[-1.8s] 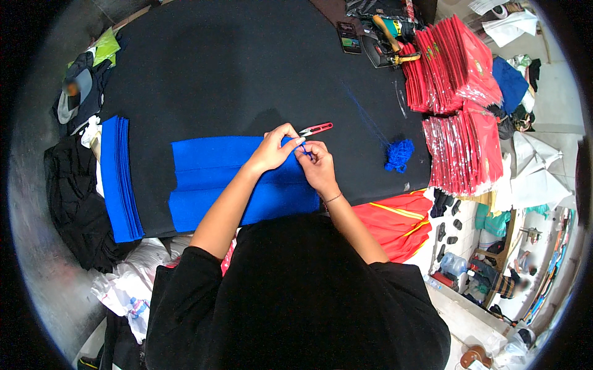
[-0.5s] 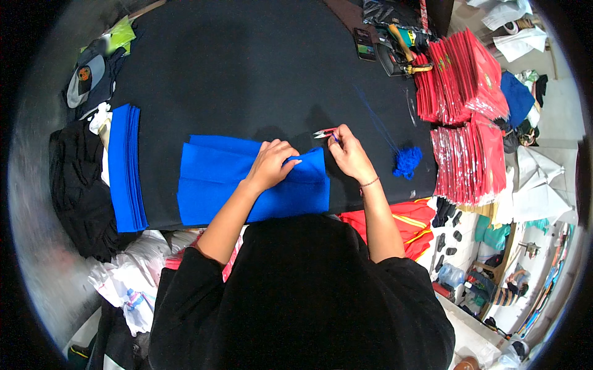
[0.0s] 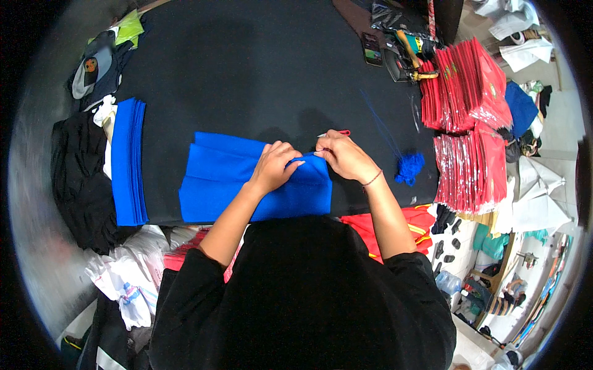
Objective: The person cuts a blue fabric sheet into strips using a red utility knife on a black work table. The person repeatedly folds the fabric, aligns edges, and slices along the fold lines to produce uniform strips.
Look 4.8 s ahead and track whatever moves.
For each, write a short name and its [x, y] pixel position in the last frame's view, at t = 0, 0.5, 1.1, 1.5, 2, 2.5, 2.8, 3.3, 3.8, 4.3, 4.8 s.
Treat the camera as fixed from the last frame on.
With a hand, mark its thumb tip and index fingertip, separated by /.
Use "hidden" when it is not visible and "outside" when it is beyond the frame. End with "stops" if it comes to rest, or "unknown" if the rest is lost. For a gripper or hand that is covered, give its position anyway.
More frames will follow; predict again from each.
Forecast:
blue fabric sheet: [243, 179] [253, 183] [257, 182] [254, 186] [256, 187] [256, 186] [257, 187] [260, 184] [266, 182] stops
left hand: [301, 164]/[299, 157] [285, 161]/[282, 148] [235, 163]/[228, 159] [239, 161]/[228, 146] [247, 165]/[226, 138] [247, 164]/[224, 135] [247, 166]/[224, 135] [233, 164]/[215, 136] [202, 151]/[197, 155] [224, 162]/[222, 162] [203, 149]/[192, 148]
right hand: [320, 153]/[321, 150] [326, 139]/[323, 139] [346, 122]/[345, 123] [340, 157]/[348, 154] [392, 126]/[390, 133] [336, 130]/[331, 141] [370, 131]/[370, 143] [332, 149]/[334, 154] [298, 166]/[311, 157] [295, 172]/[305, 159] [296, 161]/[307, 158]

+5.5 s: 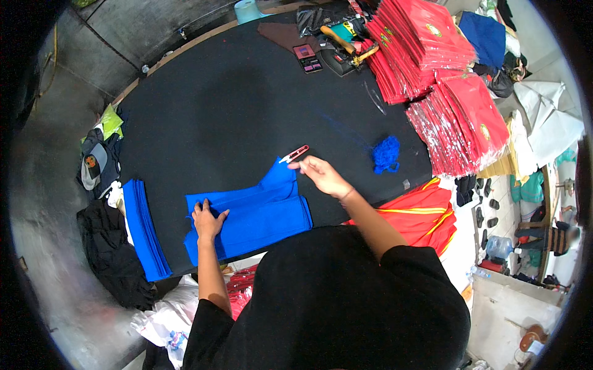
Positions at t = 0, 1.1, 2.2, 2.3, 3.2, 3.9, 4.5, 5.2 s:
left hand: [227, 213]/[204, 201] [247, 181]/[230, 171] [237, 156]/[218, 149] [238, 159]/[217, 151] unknown
right hand: [301, 165]/[298, 171] [389, 156]/[391, 146] [407, 158]/[412, 135] [415, 136]/[418, 132] [314, 83]/[316, 73] [304, 73]/[314, 55] [297, 70]/[306, 53] [295, 66]/[305, 52]

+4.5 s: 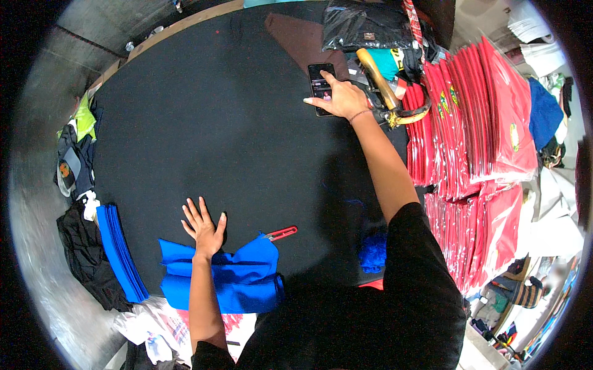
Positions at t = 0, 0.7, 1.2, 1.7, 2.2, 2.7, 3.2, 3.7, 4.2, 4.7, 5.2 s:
right hand: [307, 103]/[327, 73] [306, 96]/[326, 72] [320, 126]/[335, 107] [321, 126]/[333, 112] [321, 121]/[342, 103] [318, 120]/[343, 92] [319, 126]/[341, 103] [315, 135]/[326, 117] stops

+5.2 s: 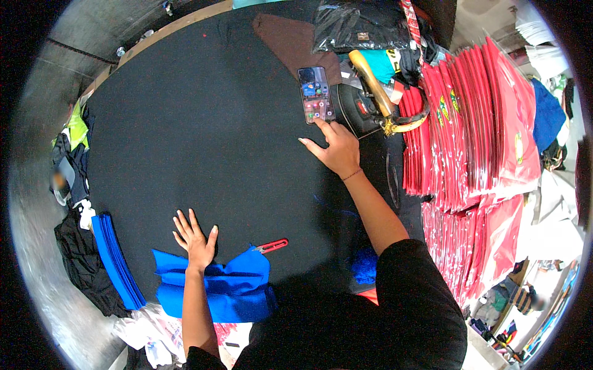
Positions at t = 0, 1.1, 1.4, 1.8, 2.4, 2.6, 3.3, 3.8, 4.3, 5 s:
red thread snips: [272, 245] [272, 245] [272, 245] [272, 245] [272, 245] [277, 242] [294, 258] [290, 267] [284, 263] [277, 250]
right hand: [305, 141]/[317, 120] [306, 133]/[323, 108] [305, 132]/[324, 106] [309, 131]/[331, 105] [273, 236]/[272, 223] [285, 244]/[289, 233] [300, 259]/[305, 252] [287, 265]/[295, 259] [282, 260]/[290, 259] [279, 248]/[285, 246]

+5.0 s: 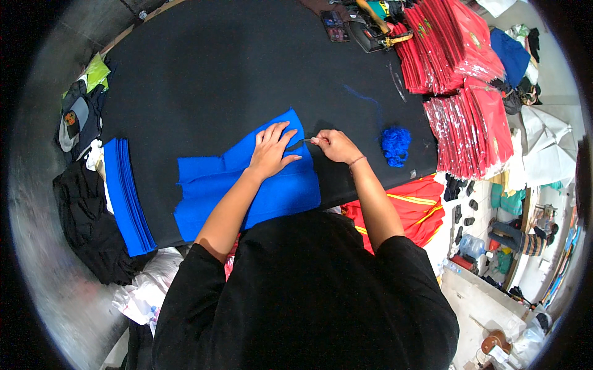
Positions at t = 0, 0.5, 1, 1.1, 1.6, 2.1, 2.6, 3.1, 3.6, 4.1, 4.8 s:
blue fabric sheet: [258, 185] [258, 184] [258, 184] [258, 185] [259, 185] [243, 189] [242, 191] [217, 196] [212, 198] stops
red thread snips: [313, 140] [313, 140] [312, 140] [312, 140] [314, 141] [287, 155] [199, 192] [191, 185] stops
left hand: [297, 159]/[295, 131] [298, 160]/[295, 131] [299, 159]/[294, 130] [298, 159]/[294, 130] [298, 161]/[295, 129] [181, 191]/[179, 196] [193, 188]/[188, 186] [183, 186]/[180, 181] [184, 186]/[180, 177] unknown
right hand: [314, 141]/[317, 143] [314, 139]/[320, 143] [313, 140]/[319, 141] [313, 141]/[319, 142] [315, 140]/[321, 142] [290, 159]/[292, 159] [199, 193]/[207, 195] [193, 184]/[197, 190] stops

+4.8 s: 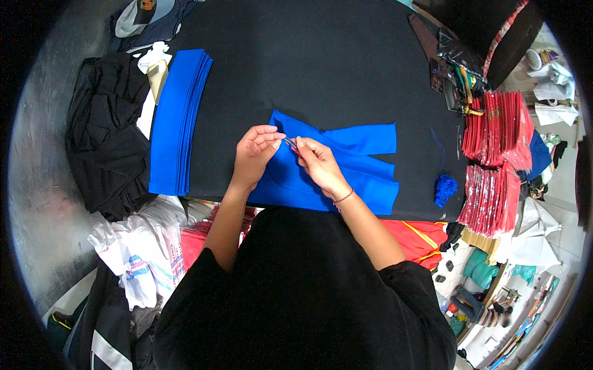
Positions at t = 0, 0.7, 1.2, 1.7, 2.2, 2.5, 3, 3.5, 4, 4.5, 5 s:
blue fabric sheet: [320, 169] [317, 172] [316, 175] [319, 175] [317, 176] [318, 176] [319, 174] [322, 182] [320, 181] [319, 186] [318, 187]
red thread snips: [291, 143] [306, 134] [296, 131] [298, 133] [298, 133] [299, 128] [328, 121] stops
left hand: [278, 143]/[276, 129] [277, 144]/[274, 129] [276, 144]/[275, 134] [284, 147]/[285, 144] [256, 134]/[258, 133] [218, 126]/[222, 125] [215, 115]/[218, 109] [241, 159]/[230, 151] [211, 135]/[211, 153] [193, 161]/[199, 173] [174, 151]/[179, 157]
right hand: [297, 140]/[288, 149] [296, 133]/[292, 128] [285, 133]/[293, 141] [287, 135]/[295, 142] [287, 136]/[295, 142] [291, 130]/[296, 124] [323, 178]/[333, 163] [345, 174]/[353, 161] [397, 183]/[400, 185] [394, 203]/[399, 202] [362, 192]/[367, 174]

